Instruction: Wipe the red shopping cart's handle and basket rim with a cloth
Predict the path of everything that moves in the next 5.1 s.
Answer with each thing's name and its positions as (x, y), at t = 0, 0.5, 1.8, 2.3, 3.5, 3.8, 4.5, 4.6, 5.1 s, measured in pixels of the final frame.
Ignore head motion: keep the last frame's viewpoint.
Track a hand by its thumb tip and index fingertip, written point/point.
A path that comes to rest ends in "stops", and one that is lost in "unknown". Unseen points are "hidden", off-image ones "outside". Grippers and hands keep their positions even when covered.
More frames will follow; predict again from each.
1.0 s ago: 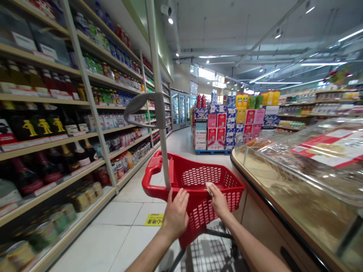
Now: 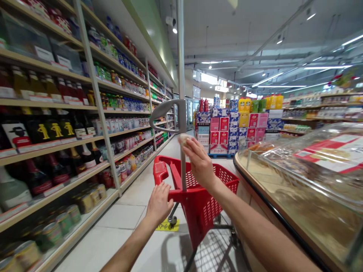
red shopping cart: (196, 196) (196, 198) (194, 196) (188, 198) (188, 197) (192, 198) stops
white cloth: (183, 139) (191, 166) (211, 179) (194, 189) (190, 184) (184, 188) (198, 200) (200, 201) (184, 194)
left hand: (169, 199)/(170, 187) (184, 199)/(185, 189) (191, 195)/(194, 180) (187, 186)/(189, 179) (188, 183)/(191, 178) (184, 181)/(188, 177) (204, 188)/(207, 185) (199, 186)/(202, 183) (187, 183)/(192, 178)
right hand: (192, 161)/(182, 152) (200, 183)/(190, 175) (209, 188)/(203, 179) (210, 184)/(207, 177) (210, 189)/(210, 175) (220, 187)/(219, 176) (224, 188)/(221, 179) (224, 188)/(222, 178) (223, 185)/(218, 178)

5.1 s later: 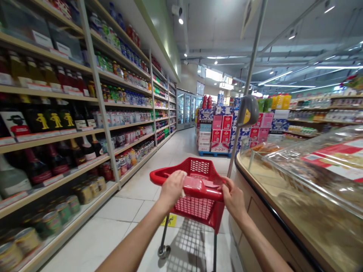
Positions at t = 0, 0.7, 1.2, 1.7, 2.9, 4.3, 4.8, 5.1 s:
red shopping cart: (193, 196) (192, 195) (193, 196) (194, 196) (199, 195) stops
white cloth: (183, 192) hidden hidden (196, 202) hidden (179, 195) (190, 198) (180, 195)
left hand: (187, 181)/(192, 176) (203, 188)/(207, 182) (199, 189)/(203, 183) (198, 185)/(202, 181) (201, 191)/(208, 184) (188, 182)/(192, 177) (194, 182)/(199, 178) (189, 182)/(195, 177)
right hand: (224, 185)/(219, 177) (224, 186)/(224, 175) (222, 187)/(222, 174) (221, 184)/(222, 172) (224, 189)/(223, 176) (227, 190)/(225, 177) stops

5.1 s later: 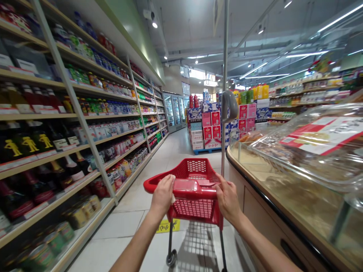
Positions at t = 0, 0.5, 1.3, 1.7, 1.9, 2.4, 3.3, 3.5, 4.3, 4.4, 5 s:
white cloth: (172, 199) (181, 201) hidden hidden hidden hidden (188, 194) (184, 195) (178, 195) (178, 195) (181, 196)
left hand: (181, 184)/(186, 178) (184, 185)/(188, 179) (179, 187)/(184, 180) (170, 187)/(175, 181) (162, 186)/(167, 180) (165, 183)/(169, 180) (199, 191)/(205, 184) (189, 183)/(193, 179) (184, 183)/(188, 178) (191, 185)/(195, 180) (186, 187)/(191, 181)
right hand: (218, 186)/(215, 174) (217, 188)/(215, 175) (219, 189)/(217, 176) (223, 188)/(221, 176) (225, 188)/(223, 176) (228, 189)/(224, 176) (225, 190)/(222, 177) stops

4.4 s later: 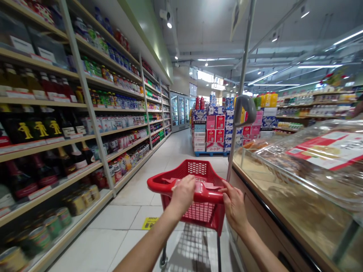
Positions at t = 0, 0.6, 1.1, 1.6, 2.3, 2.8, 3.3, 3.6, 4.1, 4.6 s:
white cloth: (178, 193) (181, 195) hidden hidden hidden (186, 175) (199, 180) (223, 185) (226, 183) (224, 181)
left hand: (191, 185)/(196, 181) (186, 186)/(191, 181) (180, 185)/(186, 180) (189, 190)/(196, 184) (195, 185)/(200, 181) (174, 177)/(176, 173) (181, 188)/(179, 179) (181, 190)/(179, 180) stops
right hand: (226, 194)/(222, 181) (226, 194)/(223, 182) (226, 194)/(222, 182) (224, 194)/(221, 183) (224, 194)/(220, 182) (178, 192)/(180, 179) (197, 194)/(193, 185) (220, 190)/(215, 187) (231, 180)/(227, 184) (226, 191)/(219, 183)

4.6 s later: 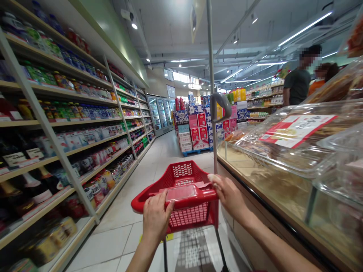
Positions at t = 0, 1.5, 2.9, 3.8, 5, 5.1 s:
white cloth: (212, 178) (225, 177) (205, 184) (212, 183) (222, 177) (219, 177)
left hand: (172, 200)/(166, 190) (184, 198)/(176, 187) stops
right hand: (215, 188)/(207, 182) (224, 185)/(217, 179) (216, 191)/(208, 185) (222, 190)/(215, 181) (221, 186)/(213, 177) (219, 186)/(212, 177)

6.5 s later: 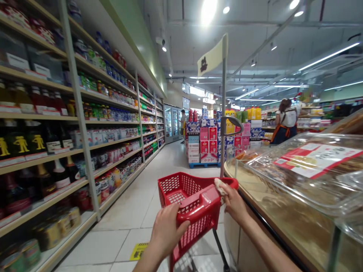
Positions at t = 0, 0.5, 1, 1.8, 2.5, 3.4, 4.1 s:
red shopping cart: (192, 206) (181, 216) (178, 242) (178, 258) (178, 250) (182, 259) (184, 260)
white cloth: (220, 187) (219, 199) (242, 215) (246, 218) (234, 241) (247, 224) (242, 234)
left hand: (186, 224)/(185, 208) (190, 232)/(187, 215) (185, 242)/(183, 231) (185, 268)/(183, 242) outside/(184, 245) outside/(186, 244) outside/(189, 244)
right hand: (221, 194)/(215, 187) (227, 206)/(219, 198) (243, 225)/(233, 214) (249, 235)/(239, 223) (249, 254)/(237, 242) (258, 243)/(245, 229) (263, 249)/(246, 234)

